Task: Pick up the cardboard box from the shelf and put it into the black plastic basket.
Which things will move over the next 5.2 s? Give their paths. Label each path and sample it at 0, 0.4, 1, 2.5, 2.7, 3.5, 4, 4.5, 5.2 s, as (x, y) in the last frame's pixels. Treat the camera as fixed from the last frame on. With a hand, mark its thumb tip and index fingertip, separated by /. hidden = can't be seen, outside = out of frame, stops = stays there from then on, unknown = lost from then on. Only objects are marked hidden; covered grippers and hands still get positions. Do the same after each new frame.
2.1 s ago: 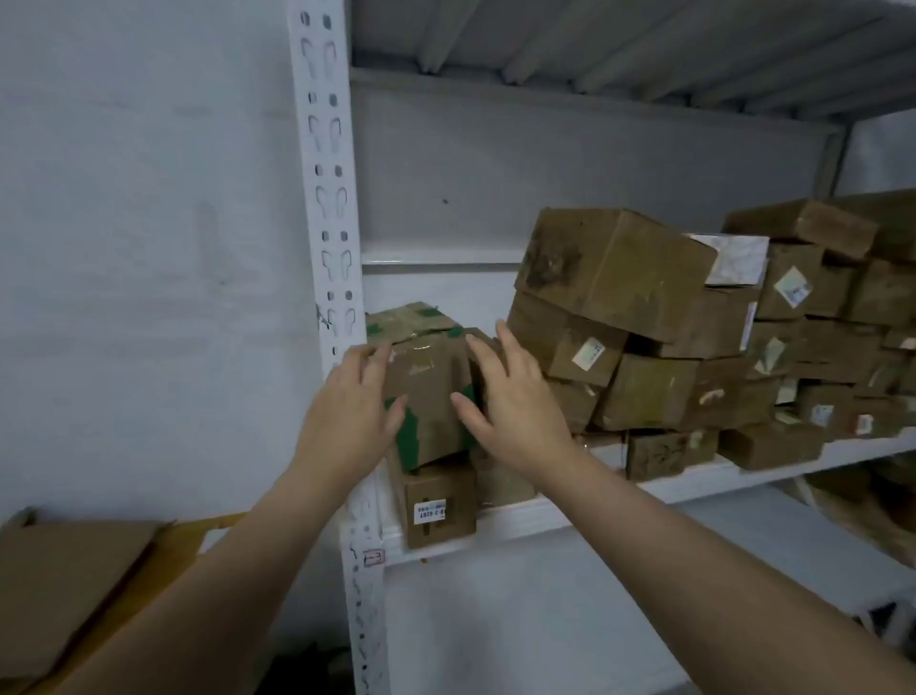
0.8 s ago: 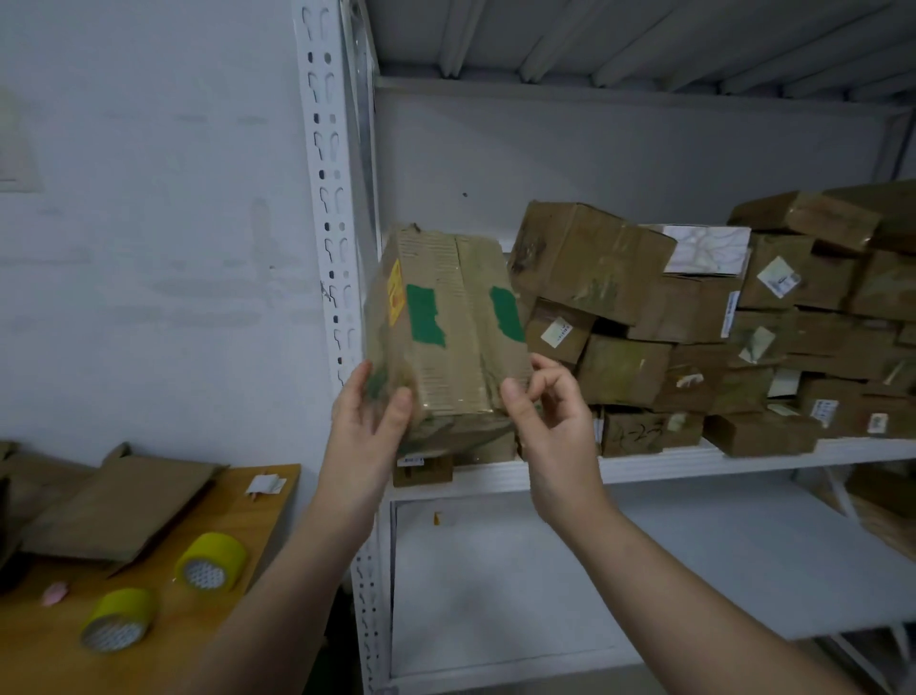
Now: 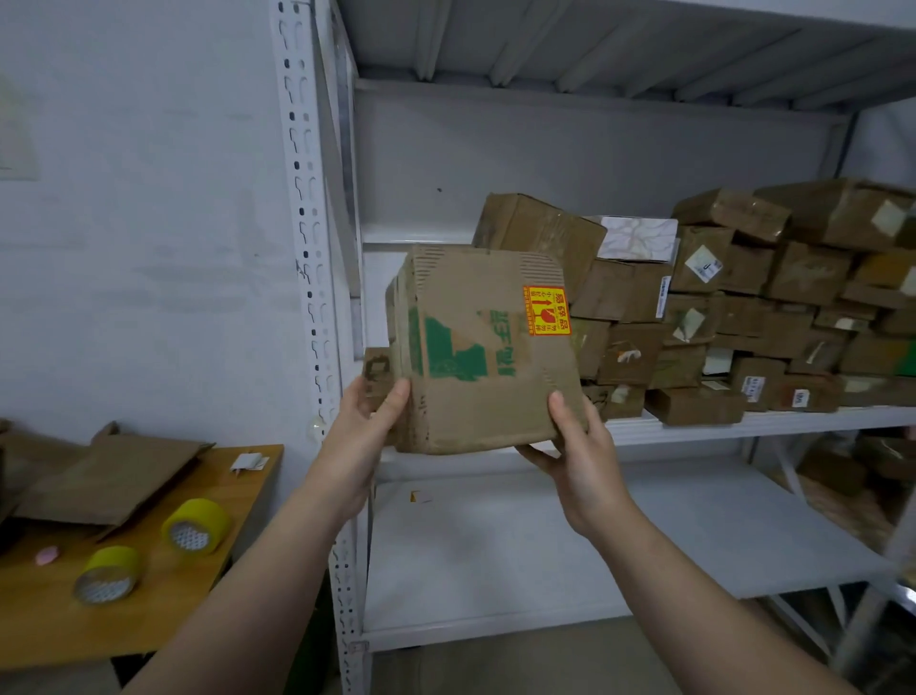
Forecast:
cardboard box with green print: (484, 350) (478, 373) (504, 378) (742, 480) (901, 533) outside outside outside outside
left hand: (411, 378)/(400, 366) (474, 406)/(446, 366) (485, 421)/(424, 375) (670, 492)/(659, 462) (816, 530)/(805, 502) outside outside outside outside
right hand: (549, 394)/(544, 377) (503, 405)/(516, 360) (582, 403)/(599, 378) (775, 524)/(797, 507) outside outside outside outside outside

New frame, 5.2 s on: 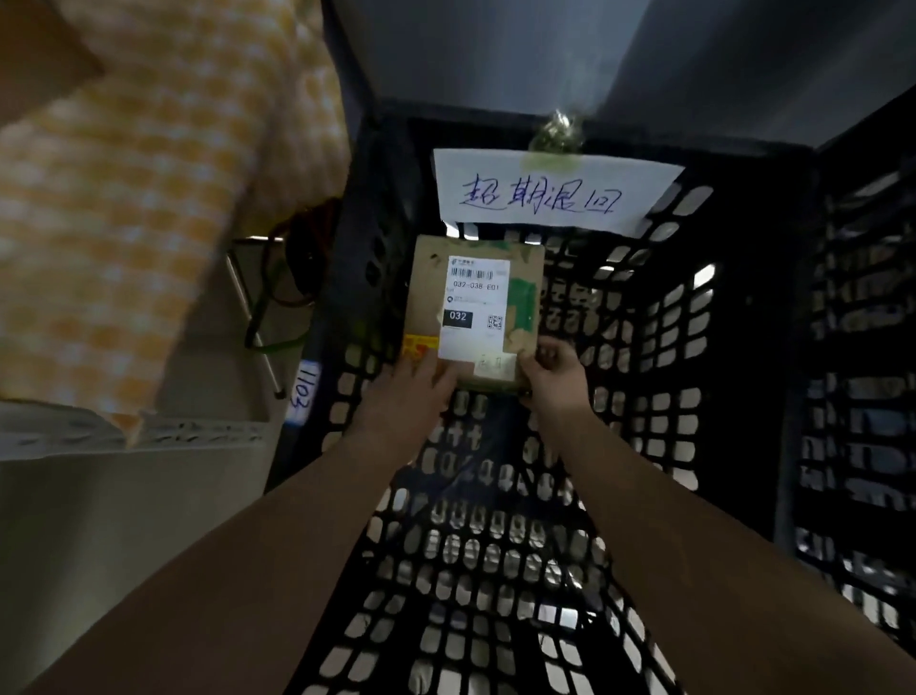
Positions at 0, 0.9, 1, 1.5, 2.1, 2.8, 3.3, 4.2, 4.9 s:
left hand: (423, 396)/(456, 350) (370, 397)/(399, 307) (286, 451)/(322, 307) unknown
right hand: (522, 356)/(531, 347) (561, 331)/(564, 280) (571, 339)/(572, 254) unknown

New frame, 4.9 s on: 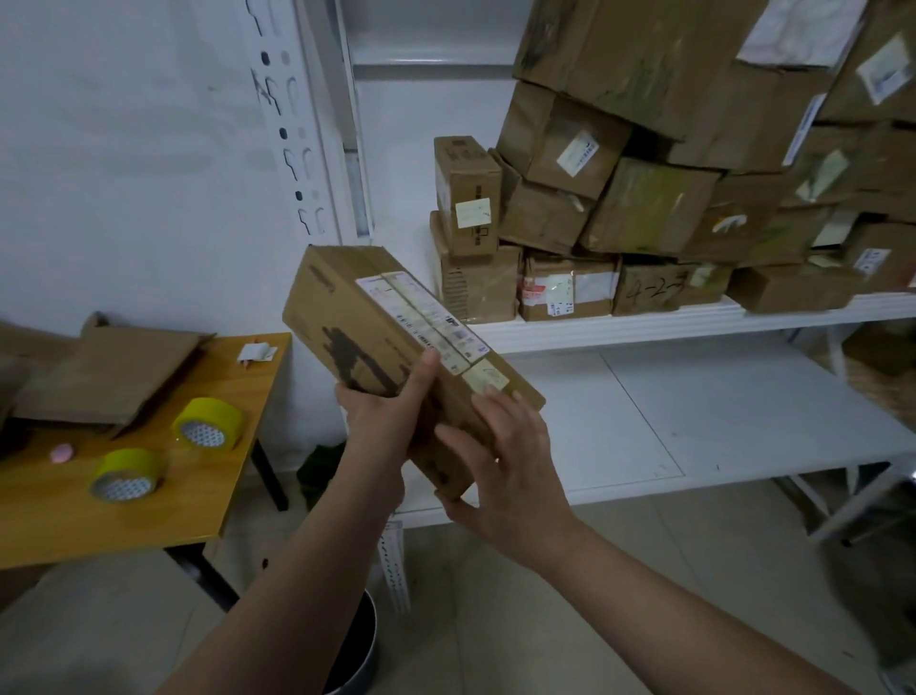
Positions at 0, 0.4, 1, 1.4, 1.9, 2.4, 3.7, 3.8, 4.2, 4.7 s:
long narrow cardboard box: (408, 365) (430, 375) (478, 427) (517, 407) (556, 353) (576, 351) outside outside outside outside
left hand: (442, 360)/(371, 353) (406, 403)/(393, 355) (480, 435)/(498, 331) (524, 438)/(492, 325) (529, 367)/(490, 300) (544, 370)/(514, 323) outside outside outside outside
right hand: (434, 477)/(449, 414) (479, 421)/(491, 359) (523, 450)/(508, 374) (568, 385)/(583, 291) (579, 395)/(600, 326) (605, 390)/(625, 328) outside outside outside outside

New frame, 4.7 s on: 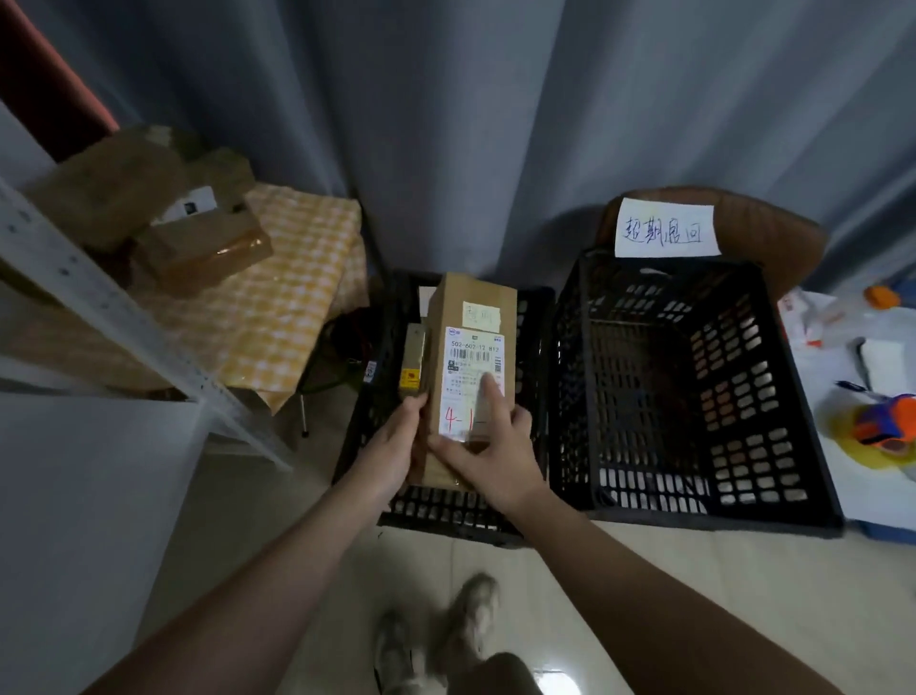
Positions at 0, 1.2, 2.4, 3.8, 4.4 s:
cardboard box with green print: (414, 358) (435, 356) (433, 354) hidden hidden
long narrow cardboard box: (469, 375) (491, 365) (483, 369) hidden hidden
right hand: (432, 435)/(491, 369) (458, 407)/(498, 378) (467, 392)/(484, 369) unknown

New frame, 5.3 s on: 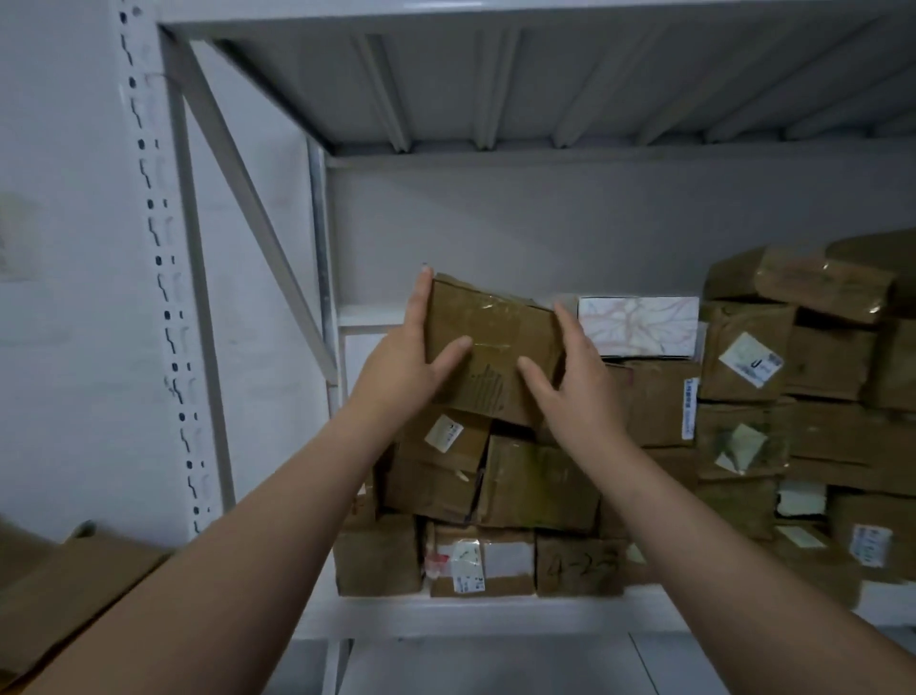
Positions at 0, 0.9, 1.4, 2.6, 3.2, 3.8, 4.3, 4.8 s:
stained cardboard box labeled 150: (491, 351) (361, 320) (339, 331) (376, 488) (425, 529) (565, 630) outside hidden
left hand: (472, 336)/(425, 261) (307, 364)/(321, 354) (269, 413)/(302, 383) (346, 544)/(339, 461) (360, 558)/(342, 487) (496, 669)/(481, 598) outside outside
right hand: (519, 354)/(560, 293) (437, 398)/(479, 378) (404, 440)/(461, 377) (457, 523)/(489, 482) (443, 573)/(477, 509) (605, 678)/(617, 627) outside unknown

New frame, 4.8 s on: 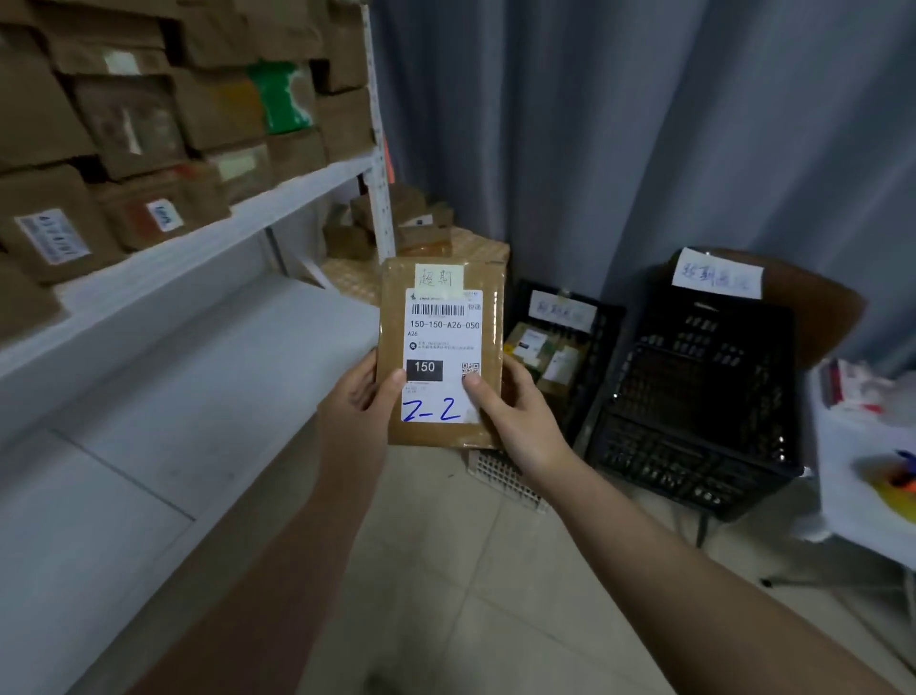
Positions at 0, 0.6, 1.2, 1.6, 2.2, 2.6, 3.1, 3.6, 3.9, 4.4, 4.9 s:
stained cardboard box labeled 150: (441, 353) (478, 278) (517, 338) (506, 370) (500, 375) (498, 372) (496, 374) (496, 374) (496, 374) hidden hidden
left hand: (400, 373)/(397, 342) (455, 278)/(459, 261) (504, 345)/(496, 328) (502, 375)/(499, 361) (489, 393)/(499, 367) (480, 389)/(497, 375) (488, 353)/(498, 347) (469, 265)/(471, 253) (414, 219)/(411, 202) (80, 274)/(55, 239) unknown
right hand: (463, 379)/(479, 351) (489, 288)/(498, 292) (530, 336)/(533, 334) (518, 372)/(525, 375) (506, 385)/(514, 376) (502, 383)/(513, 377) (525, 355)/(525, 352) (509, 265)/(506, 260) (456, 213)/(449, 206) (142, 241)/(120, 228) outside

